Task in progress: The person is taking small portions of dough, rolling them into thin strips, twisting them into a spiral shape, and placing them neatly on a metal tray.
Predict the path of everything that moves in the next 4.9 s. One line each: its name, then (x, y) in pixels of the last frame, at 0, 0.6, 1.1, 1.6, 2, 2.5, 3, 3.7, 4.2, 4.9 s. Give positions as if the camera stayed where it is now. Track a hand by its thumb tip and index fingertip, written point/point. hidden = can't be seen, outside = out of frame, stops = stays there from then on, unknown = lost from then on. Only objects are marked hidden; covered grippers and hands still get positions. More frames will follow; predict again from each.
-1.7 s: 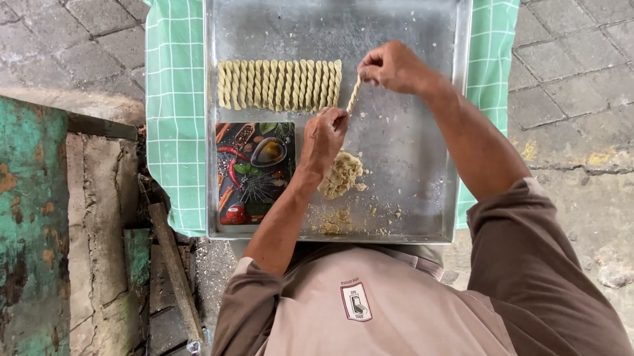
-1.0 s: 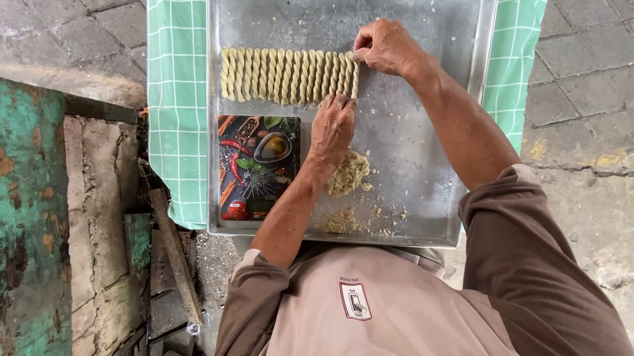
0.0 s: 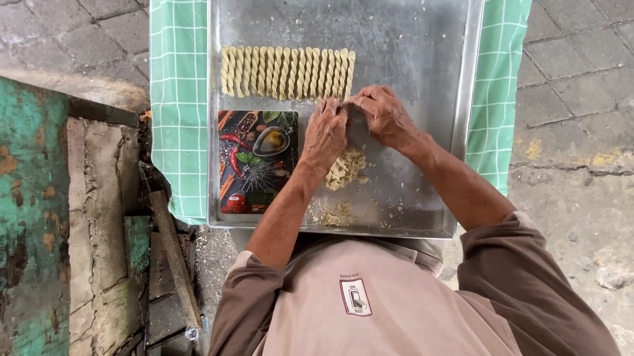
left hand: (341, 123)/(345, 107) (329, 140)/(323, 127) (327, 162)/(323, 148) (318, 175)/(316, 162) (320, 177)/(319, 167) (316, 184)/(316, 172) (340, 192)/(338, 181) (337, 168)/(336, 159) (334, 177)/(336, 163) (333, 181)/(334, 162)
right hand: (358, 104)/(352, 100) (356, 114)/(348, 103) (360, 119)/(344, 107) (341, 111)/(347, 105) (342, 117)/(347, 110) (358, 132)/(360, 133) (369, 166)/(373, 159) (340, 172)/(343, 163) (350, 161)/(347, 158) (356, 167)/(352, 164)

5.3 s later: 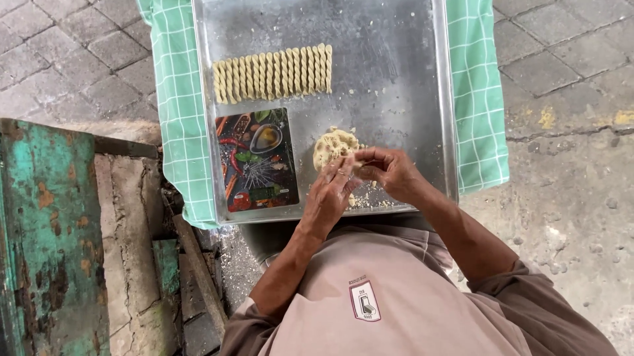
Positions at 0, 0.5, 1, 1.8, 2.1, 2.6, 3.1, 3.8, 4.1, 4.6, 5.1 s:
small dough piece: (356, 164) (362, 173) (356, 175) (264, 154) (264, 154) (264, 154) (264, 154) (317, 182) (328, 176) (342, 167) (349, 175)
left hand: (363, 183)/(352, 158) (369, 180)/(367, 167) (359, 178)/(360, 173) (181, 174)/(179, 152) (181, 178)/(181, 156) (182, 179)/(182, 156) (199, 169)/(197, 153) (321, 175)/(319, 174) (330, 179)/(330, 176) (339, 168)/(338, 167) (342, 178)/(352, 186)
right hand: (358, 169)/(353, 153) (362, 173)/(363, 161) (380, 162)/(380, 140) (357, 156)/(355, 146) (356, 158)/(356, 149) (359, 155)/(356, 149) (358, 154)/(356, 148) (318, 194)/(312, 175) (328, 182)/(325, 178) (348, 171)/(344, 160) (351, 172)/(347, 173)

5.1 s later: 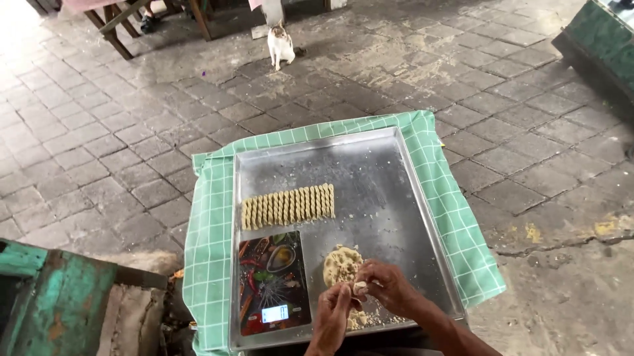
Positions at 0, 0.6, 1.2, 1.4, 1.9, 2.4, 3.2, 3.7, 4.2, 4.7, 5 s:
left hand: (354, 288)/(364, 296) (349, 285)/(352, 286) (353, 285)/(354, 282) (352, 289)/(350, 277) (360, 292)/(359, 276) (356, 289)/(350, 278) (353, 283)/(354, 291) (360, 281)/(358, 276) (355, 285)/(356, 283) (354, 280)/(358, 284) (358, 282)/(363, 291)
right hand: (362, 284)/(358, 285) (354, 287)/(357, 292) (353, 294)/(349, 281) (356, 290)/(351, 286) (363, 287)/(358, 288) (356, 284)/(353, 282) (359, 290)/(356, 277) (362, 281)/(359, 274) (361, 279)/(361, 275) (359, 286)/(360, 284) (359, 284)/(359, 274)

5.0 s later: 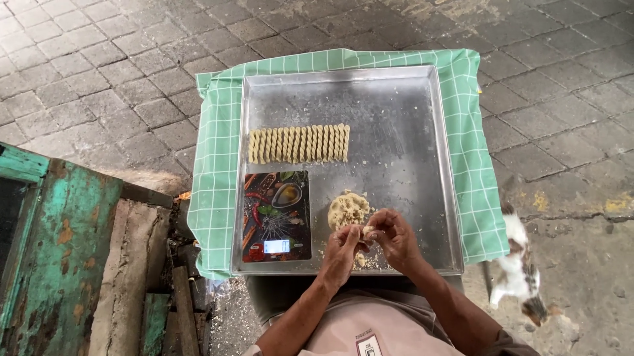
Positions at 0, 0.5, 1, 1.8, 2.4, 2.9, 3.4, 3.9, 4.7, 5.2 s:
small dough piece: (369, 232) (362, 224) (369, 229) (361, 227) (360, 221) (363, 225) (363, 225) (359, 227) (361, 229) (366, 235)
left hand: (366, 230)/(370, 238) (367, 223)/(361, 215) (370, 229)/(368, 221) (358, 227)/(359, 228) (363, 230)/(360, 223) (359, 225)/(361, 223) (359, 225)/(364, 226) (354, 224)/(359, 233) (361, 232)/(358, 221) (358, 228)/(363, 226)

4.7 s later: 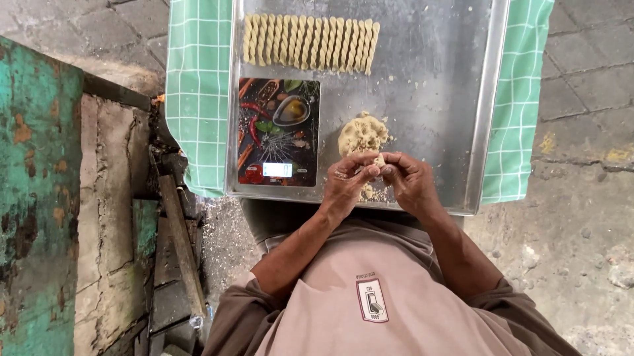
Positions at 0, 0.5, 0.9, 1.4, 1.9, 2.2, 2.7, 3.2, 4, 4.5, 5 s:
left hand: (380, 166)/(377, 153) (376, 161)/(381, 158) (374, 160)/(372, 149) (382, 168)/(377, 157) (383, 163)/(382, 156) (380, 158)/(377, 154) (372, 157)/(378, 168) (379, 153)/(379, 153) (379, 158)/(377, 151) (374, 159)/(379, 158) (375, 160)/(375, 154)
right hand: (381, 165)/(377, 160) (388, 164)/(391, 157) (376, 169)/(380, 156) (386, 162)/(380, 158) (389, 155)/(391, 152) (380, 164)/(383, 153) (379, 158)/(380, 154) (384, 158)/(383, 152) (383, 158)/(377, 164) (380, 160)/(386, 148) (383, 165)/(382, 161)

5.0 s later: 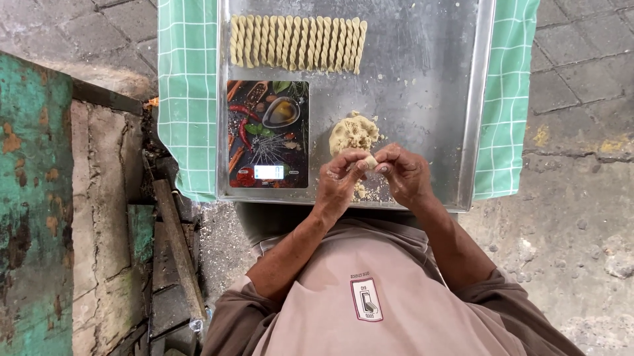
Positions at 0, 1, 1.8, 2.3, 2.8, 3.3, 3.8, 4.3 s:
small dough piece: (369, 162) (384, 161) (376, 155) (375, 155) (372, 156) (422, 138) hidden hidden
left hand: (367, 160)/(367, 154) (379, 156)/(380, 153) (369, 152)/(371, 147) (369, 152)/(370, 152) (371, 155)/(370, 148) (342, 157)/(339, 158) (238, 121)/(201, 106) (238, 125)/(212, 116)
right hand: (375, 165)/(375, 161) (383, 159)/(379, 167) (382, 154)/(382, 149) (376, 155)/(374, 148) (372, 159)/(375, 152) (409, 135)/(414, 135) (403, 108)/(413, 82) (403, 56)/(426, 12)

